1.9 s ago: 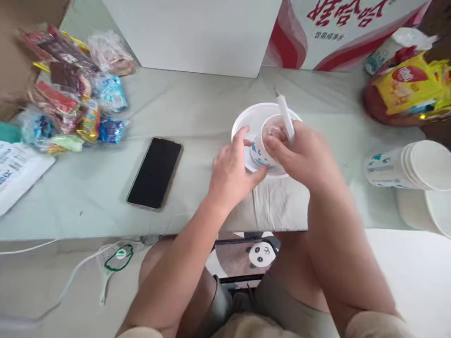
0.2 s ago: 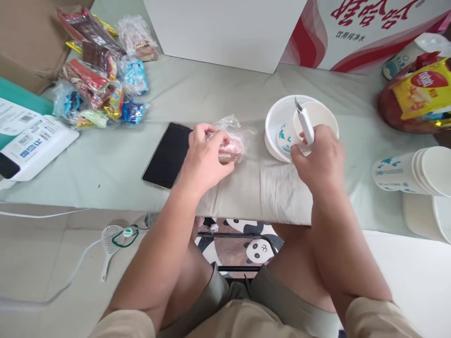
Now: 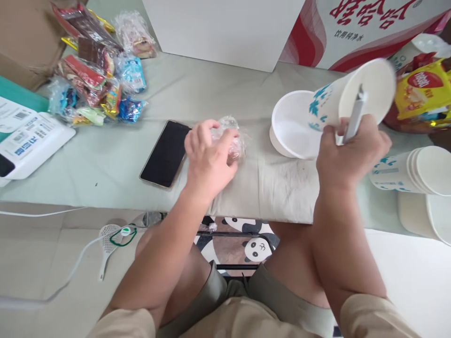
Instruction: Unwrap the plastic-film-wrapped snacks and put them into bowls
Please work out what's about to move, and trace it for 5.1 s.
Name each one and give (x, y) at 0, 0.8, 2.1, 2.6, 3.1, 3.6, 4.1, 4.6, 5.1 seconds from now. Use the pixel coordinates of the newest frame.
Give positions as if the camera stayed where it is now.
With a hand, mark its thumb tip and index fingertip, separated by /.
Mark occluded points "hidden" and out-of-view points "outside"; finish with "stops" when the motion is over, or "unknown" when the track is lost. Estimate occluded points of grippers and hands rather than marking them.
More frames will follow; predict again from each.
paper bowl with blue print: (352, 98) (248, 103) stops
white plastic bowl: (300, 124) (304, 124) (317, 113) stops
white utility knife: (354, 116) (323, 130) (279, 154) (286, 151) (289, 154) (275, 160) (255, 169) (273, 162) (285, 161)
small pink snack packet: (230, 144) (231, 146) (243, 159) (251, 159) (257, 156) (242, 150) (236, 145) (224, 140) (259, 173)
clear plastic film: (230, 138) (231, 143) (244, 158) (251, 157) (258, 154) (242, 147) (236, 142) (224, 139) (259, 174)
left hand: (230, 158)/(235, 140) (234, 159)/(232, 139) (234, 173)/(249, 158) (246, 174)/(259, 169) (258, 174)/(246, 144) (245, 162)/(244, 148) (240, 159)/(238, 144) (214, 140)/(206, 123) (258, 182)/(257, 145)
right hand: (326, 134)/(338, 139) (290, 150)/(305, 148) (257, 175)/(269, 174) (255, 176)/(273, 168) (256, 173)/(271, 170) (273, 162)/(266, 176) (253, 172)/(253, 187) (276, 171)/(271, 170) (258, 186)/(261, 170)

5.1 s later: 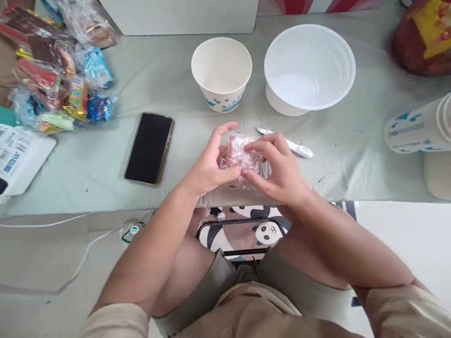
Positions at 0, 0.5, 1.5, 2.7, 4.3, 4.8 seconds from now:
small pink snack packet: (243, 156) (248, 167) (221, 138) (236, 143) (258, 147) (276, 116)
clear plastic film: (243, 157) (265, 153) (228, 144) (239, 162) (218, 156) (224, 157)
left hand: (244, 166)/(238, 124) (244, 162)/(249, 132) (200, 122)/(196, 115) (234, 139)/(211, 129) (190, 123)/(190, 136) (187, 131)/(185, 137)
right hand: (241, 171)/(245, 152) (298, 120)/(296, 126) (254, 155)/(257, 155) (274, 143)/(267, 135) (250, 149)/(252, 124) unknown

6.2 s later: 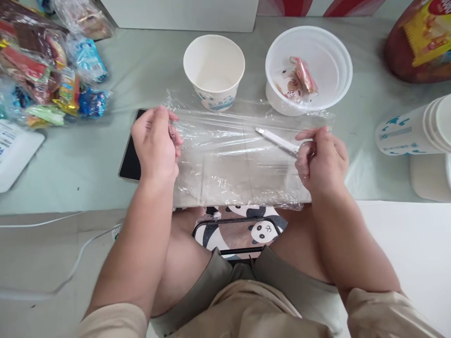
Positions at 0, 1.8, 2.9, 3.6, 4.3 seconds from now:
clear plastic film: (241, 153) (216, 190) (256, 132) (250, 148) (242, 163)
left hand: (162, 91)/(173, 119) (193, 122)/(185, 137) (238, 151)/(235, 150) (254, 196)/(242, 130) (208, 127)/(197, 108)

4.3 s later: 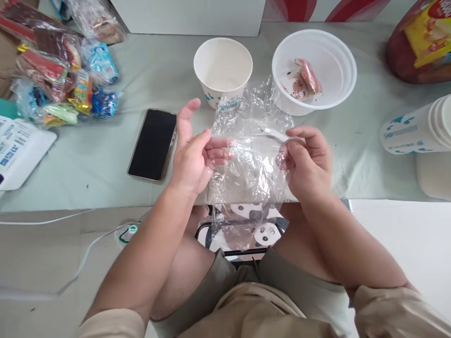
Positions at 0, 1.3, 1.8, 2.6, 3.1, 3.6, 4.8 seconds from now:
clear plastic film: (250, 160) (246, 158) (240, 149) (241, 156) (243, 172) (248, 159) (241, 38)
left hand: (217, 124)/(206, 106) (231, 133)/(216, 139) (243, 154)/(234, 148) (224, 151)/(220, 146) (226, 143)/(224, 123) (241, 167)/(252, 143) (195, 131)/(182, 110)
right hand: (288, 142)/(282, 135) (265, 149)/(269, 131) (268, 144)/(264, 133) (273, 147)/(272, 160) (246, 184)/(251, 185) (248, 169)/(250, 157) (255, 55)/(251, 14)

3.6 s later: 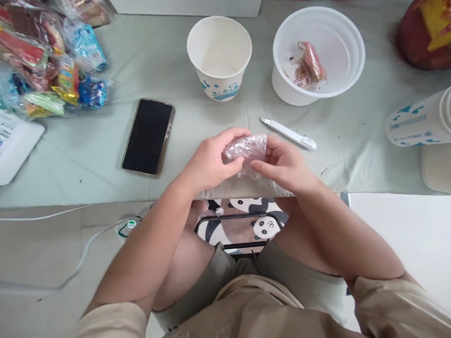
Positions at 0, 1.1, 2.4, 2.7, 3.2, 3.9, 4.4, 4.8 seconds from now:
clear plastic film: (246, 152) (230, 7) hidden hidden hidden hidden (227, 62) (227, 62)
bunch of red and green snack bars: (25, 54) (25, 54) (25, 54) (25, 54) (7, 38) (236, 135) (233, 128) (233, 134)
clear plastic film: (26, 56) (26, 56) (26, 56) (26, 56) (7, 41) (235, 135) (233, 128) (234, 134)
left hand: (239, 160)/(251, 135) (188, 120)/(174, 98) (161, 107)/(146, 93) (68, 85)/(76, 101) (22, 99)/(21, 119) (224, 124)/(226, 111) (237, 127)/(234, 110) (238, 144)/(239, 126)
right hand: (246, 163)/(248, 150) (254, 34)/outside unknown

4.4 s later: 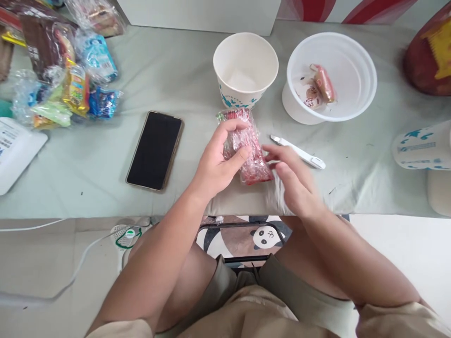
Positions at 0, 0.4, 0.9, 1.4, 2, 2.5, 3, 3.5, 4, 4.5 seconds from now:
white utility knife: (299, 153) (294, 151) (284, 169) (277, 167) (259, 180) (290, 156) (316, 160) stops
bunch of red and green snack bars: (247, 147) (244, 152) (254, 150) (254, 146) (225, 126) (225, 133) (246, 144) (249, 175) (259, 183) (261, 151)
clear plastic film: (247, 147) (246, 152) (253, 150) (254, 146) (225, 126) (226, 133) (247, 146) (243, 192) (272, 172) (282, 132)
left hand: (251, 148)/(249, 130) (250, 163)/(252, 145) (254, 170)/(259, 159) (250, 167)/(258, 150) (239, 141)/(224, 123) (215, 122)/(214, 125) (246, 146)/(243, 134) (261, 170)/(254, 129) (263, 158)/(270, 147) (277, 170)/(255, 125)
right hand: (271, 160)/(259, 152) (288, 157)/(291, 148) (278, 156)/(271, 168) (267, 159)/(270, 181) (247, 181)/(261, 199) (289, 162)/(291, 164) (268, 181)/(260, 179) (272, 180)/(272, 168) (320, 135)/(312, 147) (260, 177)/(272, 153)

